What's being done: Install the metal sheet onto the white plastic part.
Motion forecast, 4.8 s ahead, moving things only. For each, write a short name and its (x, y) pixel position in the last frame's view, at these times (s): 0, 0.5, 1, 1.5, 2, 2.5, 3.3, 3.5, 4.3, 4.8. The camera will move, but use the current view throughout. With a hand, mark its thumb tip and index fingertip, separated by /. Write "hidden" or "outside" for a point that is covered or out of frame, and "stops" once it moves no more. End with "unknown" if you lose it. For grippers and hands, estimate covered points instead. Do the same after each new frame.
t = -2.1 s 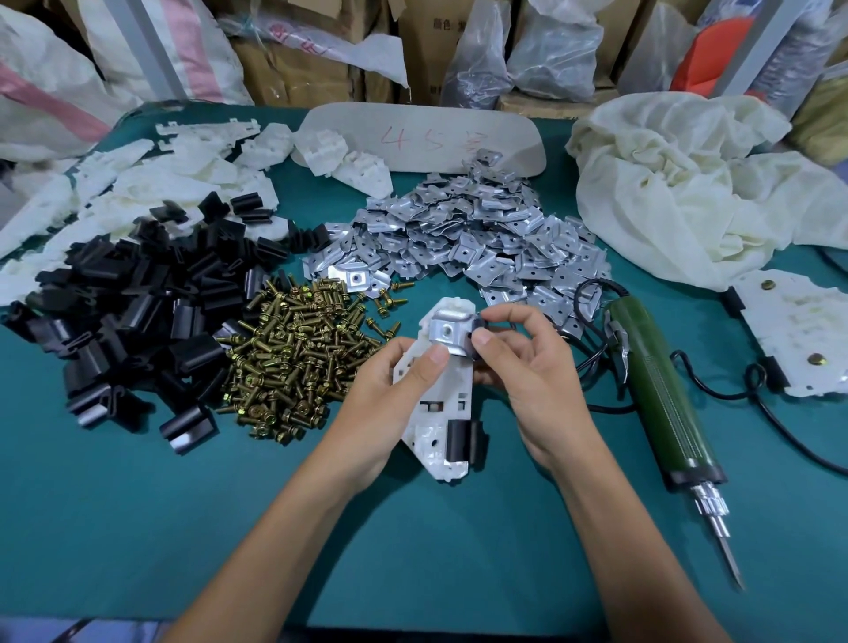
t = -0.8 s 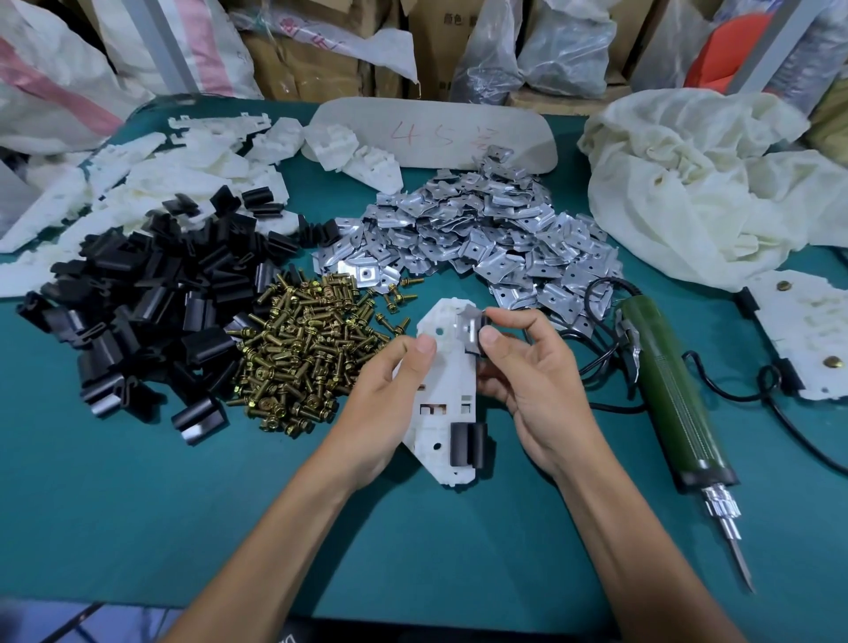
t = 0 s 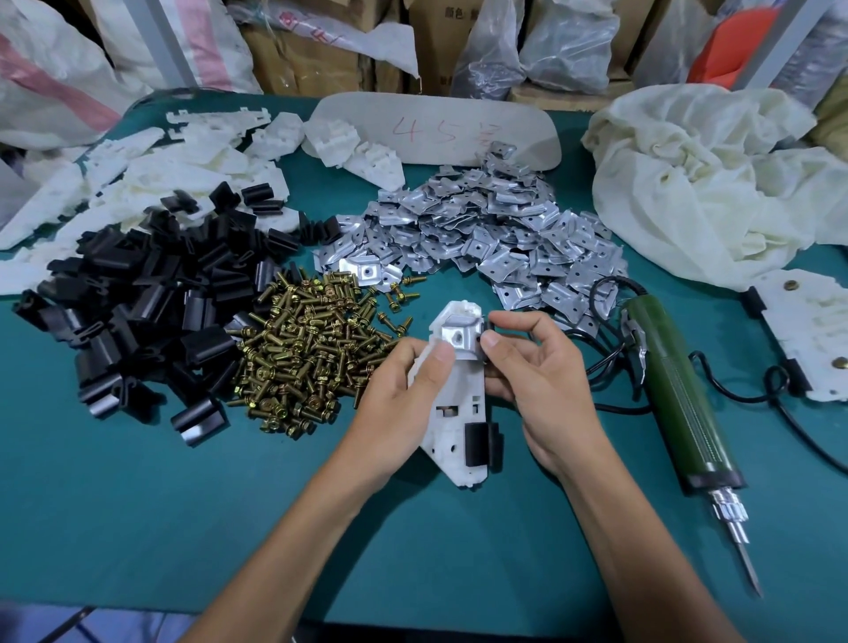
white plastic plate with black clips: (453, 400) (450, 400) (446, 403) (426, 413) (431, 407) (445, 404) (452, 406) stops
silver metal sheet: hidden hidden hidden hidden hidden hidden hidden hidden (398, 215) (443, 288)
left hand: (451, 345)/(453, 365) (450, 345)/(455, 363) (436, 336)/(463, 348) (406, 322)/(474, 361) (410, 320)/(473, 352) (421, 332)/(463, 353) (405, 250)/(395, 233) (397, 239)/(381, 219) (404, 218)/(392, 165) (438, 306)/(412, 227)
right hand: (482, 336)/(487, 323) (480, 336)/(488, 323) (476, 330)/(487, 311) (470, 377)/(472, 315) (463, 369)/(485, 322) (478, 350)/(484, 319) (487, 334)/(485, 328) (485, 332)/(485, 329) (489, 332)/(484, 324) (476, 340)/(492, 302)

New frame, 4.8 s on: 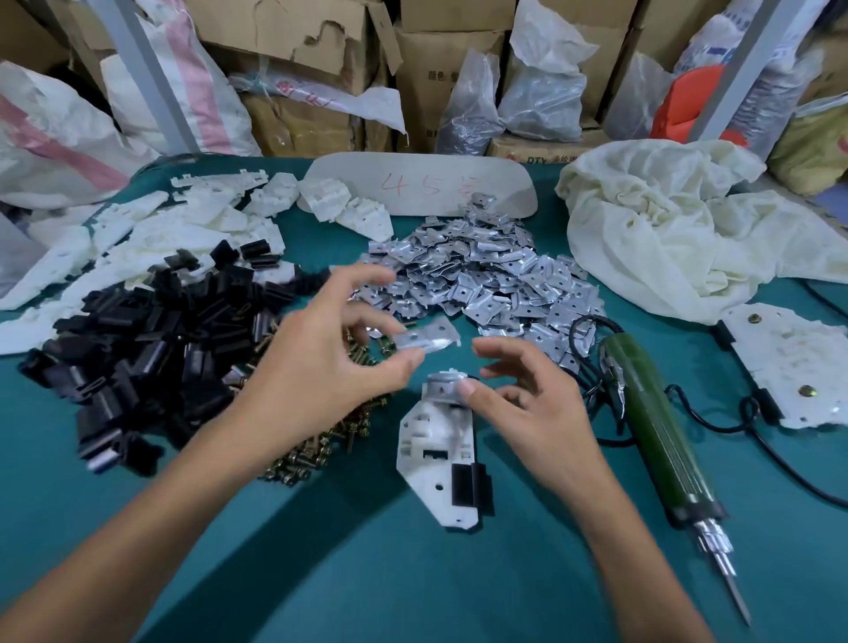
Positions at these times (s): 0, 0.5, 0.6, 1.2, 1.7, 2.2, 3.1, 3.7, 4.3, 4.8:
white plastic plate with black clips: (439, 451) (425, 472) (425, 472) (425, 472) (442, 455) (438, 437) (432, 390) (433, 390) (421, 388) (427, 395)
silver metal sheet: (444, 390) (443, 392) (443, 393) (443, 396) (444, 395) (436, 372) (442, 331) (440, 334) (421, 337) (432, 344)
silver metal sheet: (427, 337) (423, 390) (431, 390) (432, 474) (445, 482) (451, 468) (458, 425) (453, 426) (436, 421) (438, 433)
left hand: (422, 354)/(397, 283) (419, 368)/(417, 389) (419, 374)/(405, 360) (439, 499)/(432, 448) (450, 509)/(446, 451) (457, 512)/(451, 437) (445, 448)/(435, 403) (437, 444)/(436, 398) (402, 407)/(420, 396) (405, 414)/(428, 399)
right hand: (461, 383)/(474, 347) (452, 409)/(435, 347) (456, 414)/(441, 354) (510, 468)/(499, 473) (481, 480)/(479, 474) (478, 468)/(495, 446) (483, 426)/(492, 402) (481, 430)/(481, 406) (455, 469)/(467, 392) (461, 467)/(462, 401)

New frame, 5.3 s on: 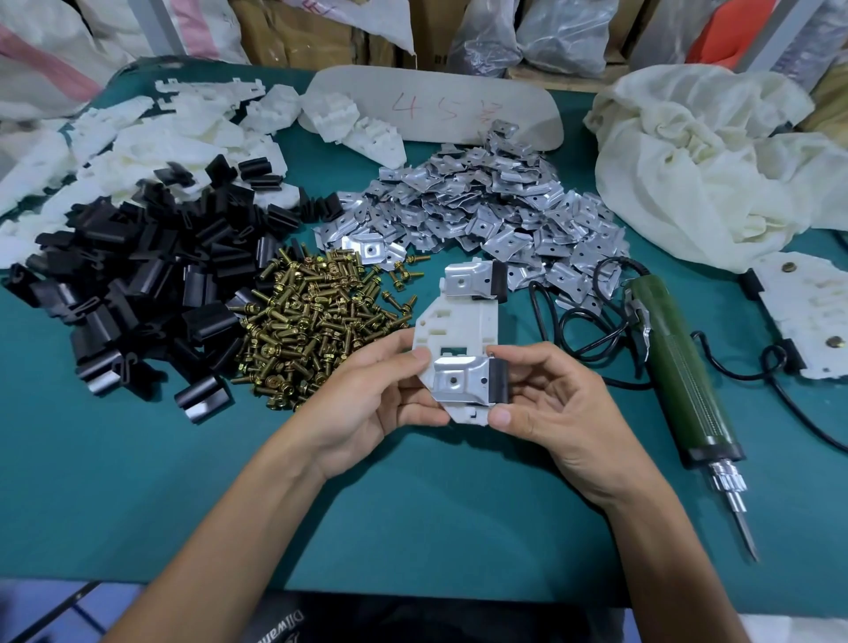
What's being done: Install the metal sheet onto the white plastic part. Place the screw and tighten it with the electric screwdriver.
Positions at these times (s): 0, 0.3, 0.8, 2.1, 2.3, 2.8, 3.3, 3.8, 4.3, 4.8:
white plastic plate with black clips: (458, 337) (462, 340) (480, 345) (459, 395) stops
silver metal sheet: (461, 379) (465, 382) (506, 367) hidden hidden hidden hidden hidden hidden hidden
brass screw: hidden hidden hidden hidden hidden (352, 263) (374, 313) (404, 378) stops
brass screw: hidden hidden hidden (404, 266) (401, 272) (442, 301) (503, 345) (521, 389) (516, 391) (526, 384)
left hand: (432, 357)/(455, 342) (434, 357)/(454, 341) (447, 382)/(459, 329) (319, 246)/(324, 251) (319, 253)/(325, 257) (357, 260)/(340, 256) (410, 327)/(424, 325) (395, 372)/(412, 344) (404, 392)/(439, 359) (418, 388)/(431, 338)
right hand: (491, 421)/(491, 351) (486, 427)/(493, 356) (558, 403)/(517, 349) (415, 266)/(411, 264) (412, 273)/(409, 268) (414, 274)/(404, 275) (509, 337)/(499, 329) (530, 380)/(518, 378) (514, 401)/(504, 383) (509, 404)/(510, 385)

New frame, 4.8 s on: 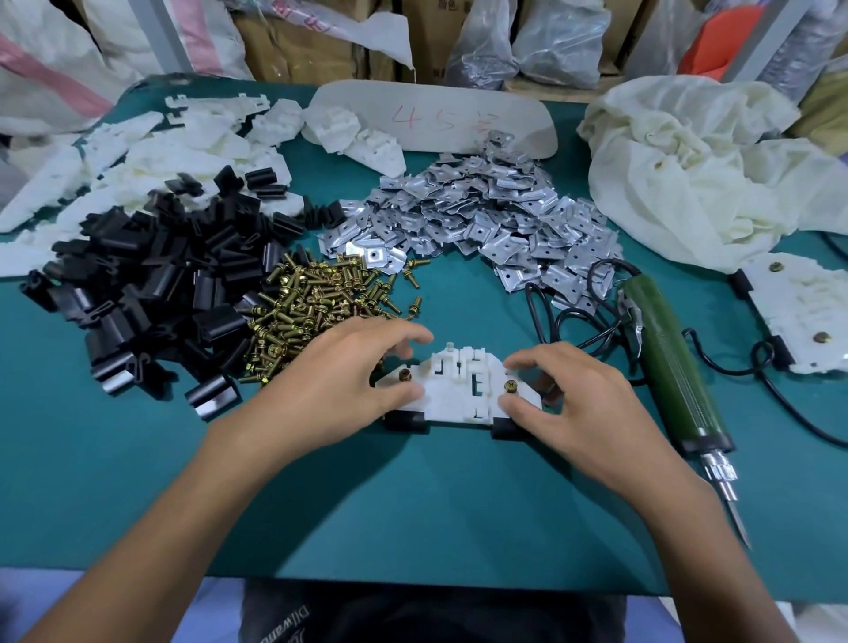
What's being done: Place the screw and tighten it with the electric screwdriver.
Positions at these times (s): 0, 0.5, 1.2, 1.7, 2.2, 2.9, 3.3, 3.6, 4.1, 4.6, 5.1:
white plastic plate with black clips: (458, 390) (458, 390) (458, 390) (466, 389) (472, 392) (482, 377) stops
green electric screwdriver: (676, 369) (676, 369) (671, 372) (682, 371) (762, 338) (720, 165) (688, 169) (636, 166) (662, 166) (666, 167) (668, 169)
left hand: (418, 384)/(431, 336) (420, 379)/(432, 337) (417, 349)/(414, 351) (476, 439)/(446, 321) (503, 441)/(472, 331) (515, 412)/(476, 332) (514, 411)/(475, 332) (513, 410)/(475, 331) (496, 401)/(477, 331) stops
right hand: (507, 400)/(508, 381) (502, 394)/(516, 393) (659, 326)/(674, 371) (662, 367)/(677, 372) (831, 308)/(724, 317) (614, 178)/(616, 211) (577, 192)/(580, 216) (528, 209)/(544, 210) (540, 209)/(565, 232) (547, 209)/(570, 227) (545, 195)/(570, 226)

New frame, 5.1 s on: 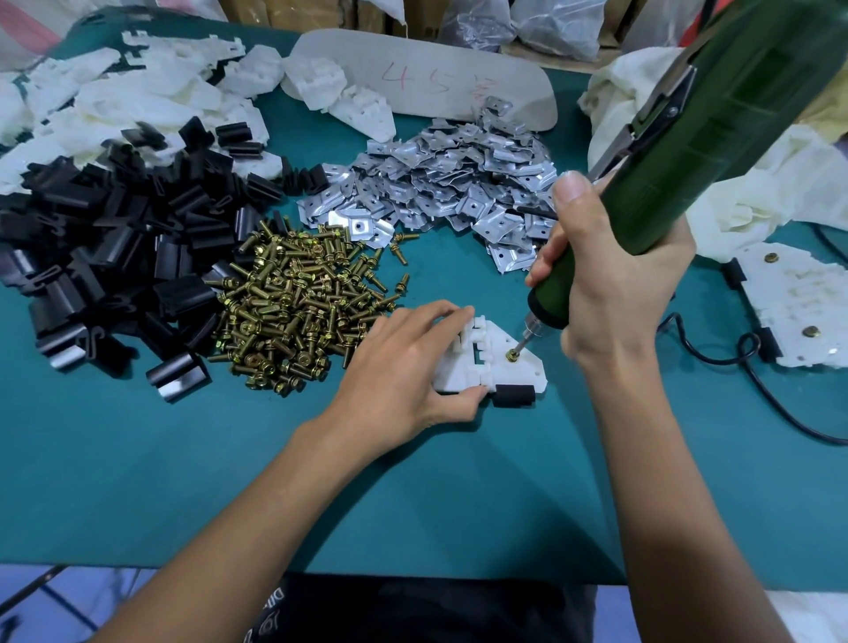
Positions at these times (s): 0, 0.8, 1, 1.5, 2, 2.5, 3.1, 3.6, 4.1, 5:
white plastic plate with black clips: (470, 361) (471, 359) (471, 360) (486, 368) (468, 374) (483, 371) (495, 358) stops
brass screw: hidden hidden hidden hidden (462, 317) (524, 342) (532, 347) stops
brass screw: (513, 355) (513, 355) (513, 355) (515, 369) (490, 422) hidden hidden hidden hidden hidden
green electric screwdriver: (689, 146) (691, 144) (691, 145) (750, 178) (774, 185) (766, 196) (763, 137) (728, 147) (713, 143) (720, 152)
left hand: (487, 388)/(465, 314) (486, 389)/(461, 311) (487, 390)/(463, 312) (488, 394)/(490, 306) (523, 440)/(441, 353) (504, 419)/(454, 314) (524, 393)/(487, 319) stops
right hand: (555, 167)/(581, 204) (563, 171)/(584, 211) (564, 176)/(586, 209) (644, 167)/(648, 199) (651, 188)/(658, 211) (626, 248)/(661, 241) (613, 205)/(651, 197) (587, 216)/(618, 199) (577, 177)/(598, 201) (592, 173)/(596, 206)

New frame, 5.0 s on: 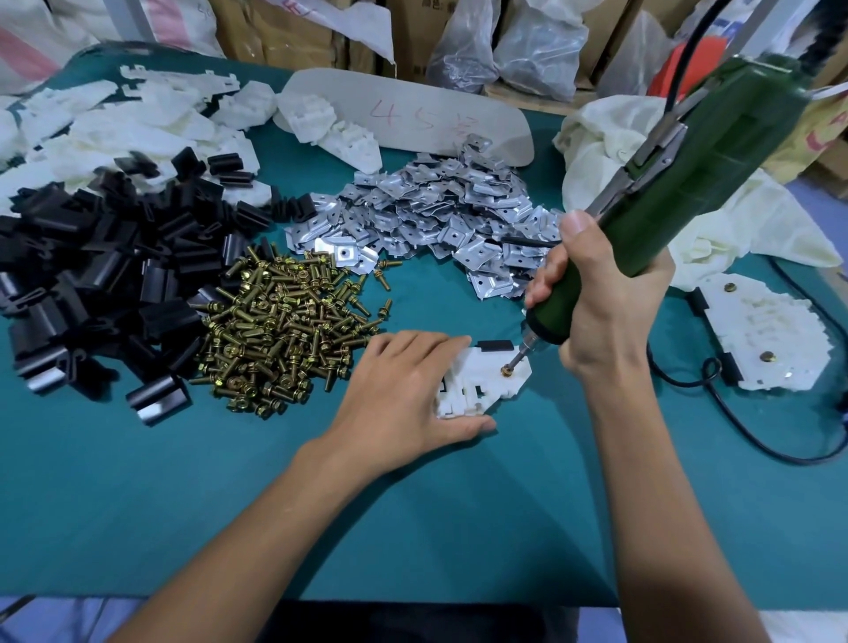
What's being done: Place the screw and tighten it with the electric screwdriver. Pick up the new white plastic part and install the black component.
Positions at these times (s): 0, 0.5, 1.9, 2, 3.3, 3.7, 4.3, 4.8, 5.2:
white plastic plate with black clips: (468, 381) (467, 381) (465, 380) (465, 380) (462, 356) (590, 334) (724, 311) (720, 307) (778, 309)
brass screw: (507, 370) (507, 370) (507, 370) (507, 370) hidden (626, 284) (720, 266) (717, 270) (763, 261)
brass screw: hidden hidden hidden hidden hidden (553, 379) (719, 332) (748, 332) (787, 333)
green electric screwdriver: (666, 196) (656, 193) (690, 197) (722, 194) (643, 362) stops
left hand: (497, 419)/(464, 337) (497, 417)/(464, 336) (492, 413)/(463, 345) (493, 413)/(464, 346) (482, 381)/(451, 342) (461, 381)/(461, 329) (463, 371)/(467, 356) (464, 365)/(468, 358) (467, 362)/(466, 361)
right hand: (557, 211)/(562, 240) (545, 216)/(560, 247) (689, 198)/(599, 223) (703, 176)/(640, 217) (480, 370)/(463, 347) (579, 334)/(613, 310) (739, 286)/(742, 263) (734, 291)/(763, 265) (515, 279)/(525, 258)

